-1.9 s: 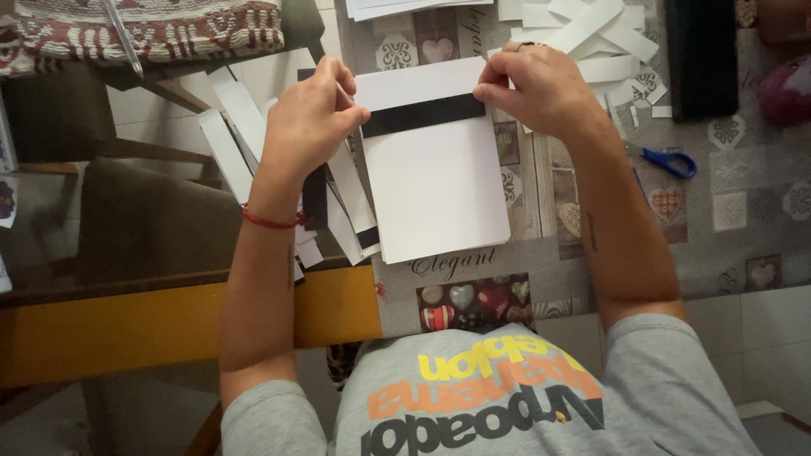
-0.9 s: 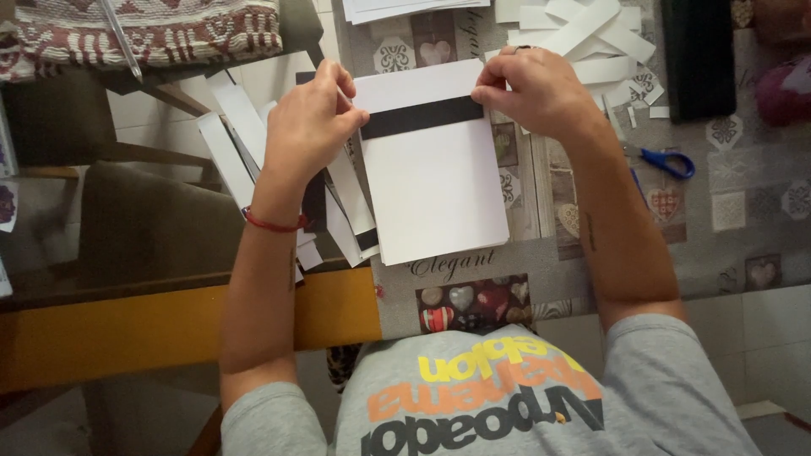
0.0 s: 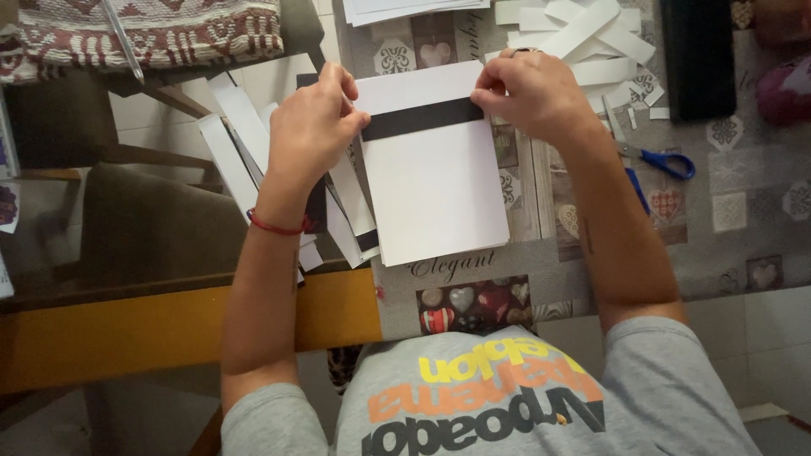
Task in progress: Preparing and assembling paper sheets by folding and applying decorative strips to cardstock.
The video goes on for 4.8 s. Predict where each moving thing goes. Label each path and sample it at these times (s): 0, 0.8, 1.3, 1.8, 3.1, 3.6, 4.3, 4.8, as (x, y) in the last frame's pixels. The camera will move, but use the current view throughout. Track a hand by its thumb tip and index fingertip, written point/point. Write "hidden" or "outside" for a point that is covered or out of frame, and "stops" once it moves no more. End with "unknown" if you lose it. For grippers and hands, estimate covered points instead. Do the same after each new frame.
black adhesive strip: (423, 118) (418, 119) (414, 123) (418, 118) (418, 118) (418, 118) (421, 114) (410, 37)
white cardstock sheet: (431, 162) (431, 162) (431, 162) (431, 162) (431, 162) (431, 162) (428, 158) (427, 95)
left hand: (362, 114)/(349, 100) (361, 113)/(348, 100) (378, 126)/(369, 90) (417, 178)/(401, 121) (413, 183)/(385, 119) (356, 142)/(335, 82) (373, 138)/(369, 113) (321, 129)/(336, 110)
right hand: (476, 94)/(485, 101) (467, 97)/(483, 95) (437, 129)/(455, 75) (405, 193)/(419, 118) (412, 184)/(432, 114) (415, 186)/(434, 111) (414, 183)/(435, 108) (502, 121)/(494, 122)

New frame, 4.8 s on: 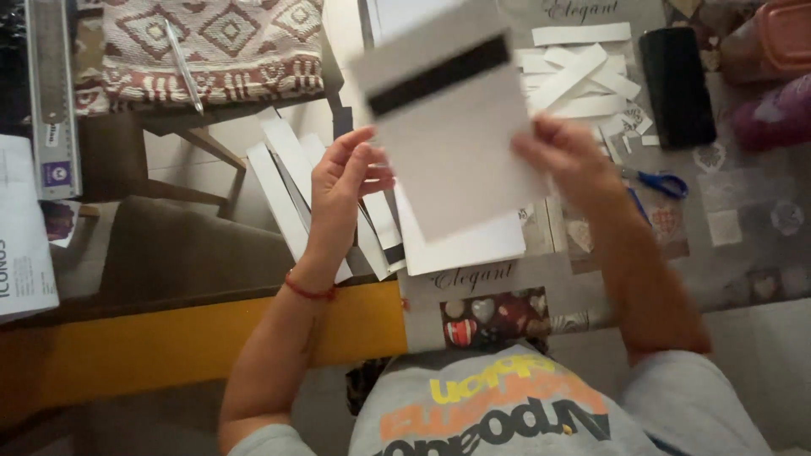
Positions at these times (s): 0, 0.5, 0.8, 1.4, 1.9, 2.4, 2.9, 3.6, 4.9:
black adhesive strip: (438, 75) hidden hidden hidden outside outside outside outside outside
white cardstock sheet: (450, 124) outside outside outside outside outside (423, 1) outside (407, 7)
stack of white sheets with black strips: (400, 15) (400, 15) (400, 15) (400, 15) outside outside outside outside outside
left hand: (364, 148)/(375, 134) (379, 159)/(383, 142) (370, 153)/(374, 135) (346, 147)/(350, 130) outside outside outside (381, 9)/(366, 16) outside
right hand: (519, 141)/(511, 144) outside outside outside outside outside outside (480, 28)/outside outside

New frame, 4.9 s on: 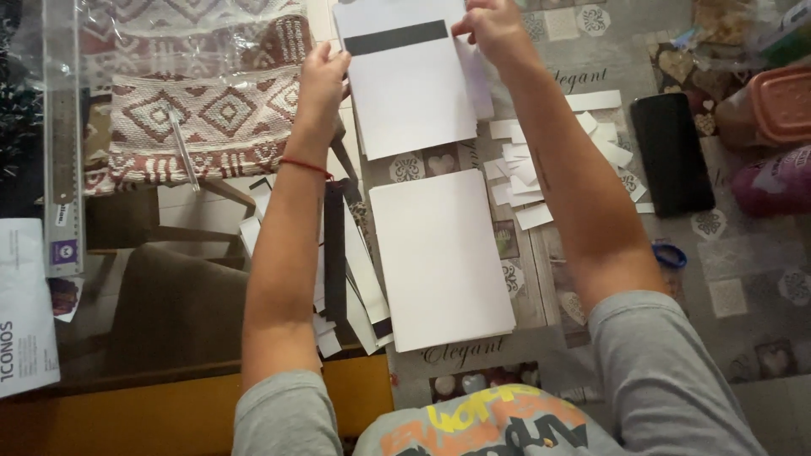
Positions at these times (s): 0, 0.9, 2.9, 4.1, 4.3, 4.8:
black adhesive strip: (395, 37) outside outside outside (419, 11) (414, 19)
white cardstock sheet: (404, 75) (425, 35) (431, 36) (426, 47) (428, 59) (421, 67)
stack of white sheets with black strips: (407, 79) (419, 34) (428, 36) (426, 48) (428, 61) (421, 70)
left hand: (347, 52)/(328, 43) (365, 5)/outside (391, 16)/outside (386, 65)/(372, 34) (379, 77)/(368, 70) (370, 78)/(355, 74)
right hand: (462, 29)/(453, 26) outside outside (469, 51)/(473, 41) (462, 69)/(469, 68) (462, 72)/(483, 55)

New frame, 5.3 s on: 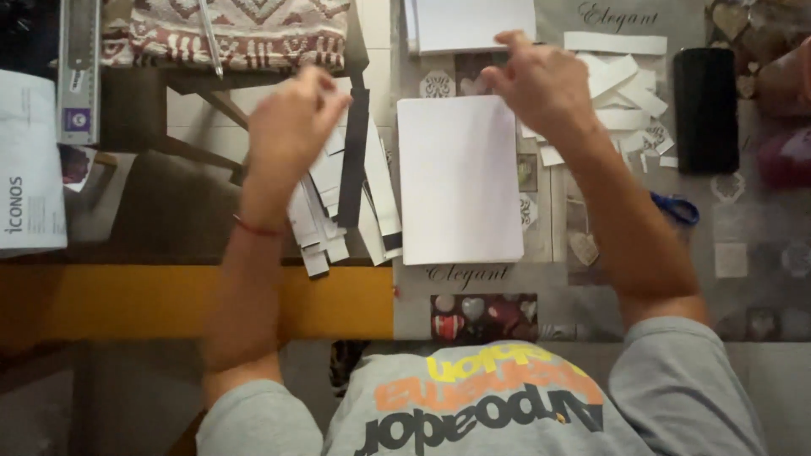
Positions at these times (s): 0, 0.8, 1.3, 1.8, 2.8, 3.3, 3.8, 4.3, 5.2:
strip with white backing: hidden (333, 122) (396, 134) (457, 145) (459, 146) (459, 145) (459, 146) (460, 141) (458, 151)
left hand: (351, 101)/(332, 99) (339, 132)/(318, 144) (382, 133)/(387, 129) (381, 135)/(381, 108) (415, 177)/(402, 119) (415, 179)/(396, 110) (407, 169)/(391, 130) (389, 173)/(398, 161) (389, 202)/(379, 201)
right hand: (483, 73)/(501, 39) (459, 159)/(459, 129) (455, 158)/(460, 110) (509, 148)/(507, 151) (516, 141)/(518, 124) (521, 143)/(524, 114) (526, 136)/(534, 105) (527, 136)/(542, 93) (525, 188)/(527, 202)

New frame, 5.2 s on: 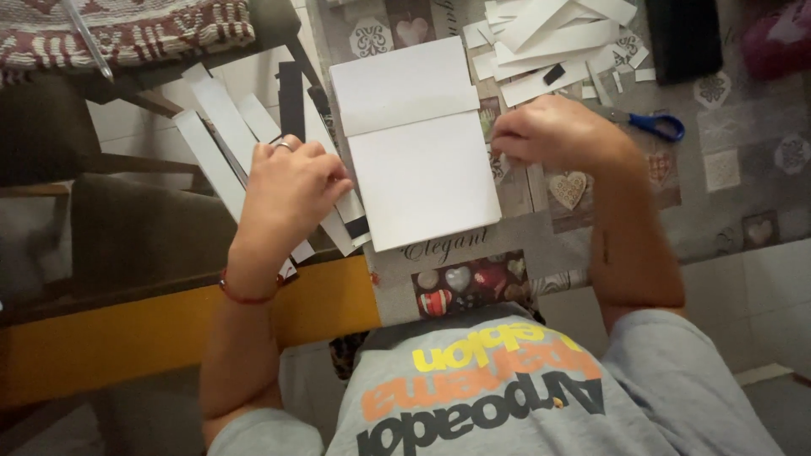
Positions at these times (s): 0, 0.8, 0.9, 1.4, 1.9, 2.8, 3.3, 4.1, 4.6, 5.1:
strip with white backing: (412, 110) (412, 110) (412, 110) (417, 107) (415, 107) (445, 105) (489, 91) (523, 91) (536, 88) (532, 91)
blue-handled scissors: (626, 123) (626, 123) (626, 123) (626, 123) (626, 123) (626, 123) (626, 123) (645, 120) (591, 152) (587, 145)
left hand: (349, 184)/(338, 186) (354, 170)/(330, 180) (373, 175)/(332, 174) (382, 183)/(342, 178) (382, 182)/(344, 178) (447, 108)/(438, 93) (498, 92)/(482, 90) (539, 94)/(524, 92) (543, 85)/(530, 92) (549, 95)/(534, 103)
right hand: (493, 140)/(499, 154) (501, 106)/(503, 125) (487, 99)/(495, 116) (478, 93)/(488, 101) (477, 87)/(486, 98) (515, 97)/(518, 101) (632, 170)/(651, 132) (638, 164)/(664, 143) (567, 203)/(571, 177) (564, 195)/(566, 173)

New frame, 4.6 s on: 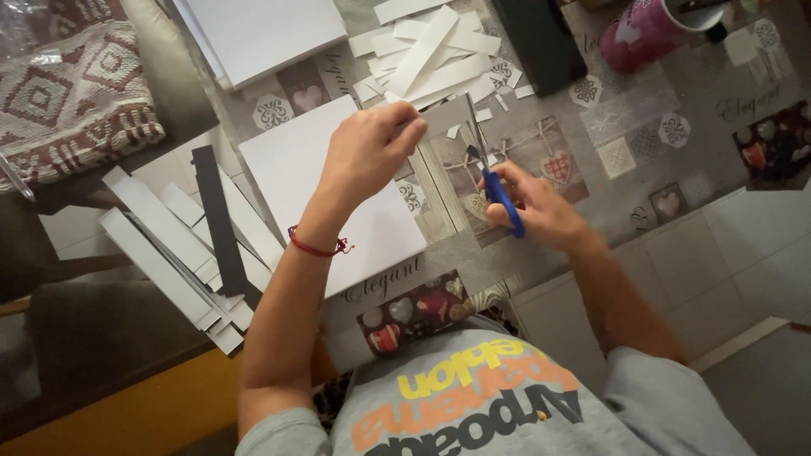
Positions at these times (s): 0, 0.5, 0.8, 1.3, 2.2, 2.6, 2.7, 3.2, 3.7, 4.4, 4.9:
strip with white backing: (416, 125) (413, 128) (412, 128) (415, 133) (342, 162) (300, 202) (305, 203) (297, 186) (268, 168) (272, 162) (272, 160)
blue-handled scissors: (488, 167) (481, 162) (481, 162) (484, 166) (514, 152) stops
left hand: (422, 122)/(418, 128) (430, 129)/(423, 137) (430, 129)/(424, 139) (433, 130)/(426, 138) (342, 162)/(347, 174) (299, 193)/(294, 174) (304, 195)/(298, 174) (279, 201)/(271, 171) (274, 196)/(262, 154) (296, 203)/(272, 155) (300, 204)/(273, 154)
right hand: (481, 217)/(483, 191) (473, 211)/(475, 190) (471, 211)/(475, 191) (470, 205)/(478, 196) (535, 187)/(543, 137) (390, 167)/(374, 126) (333, 176)/(318, 155) (293, 164)/(286, 162) (267, 172)/(261, 164) (273, 172)/(267, 164) (272, 169)/(271, 165)

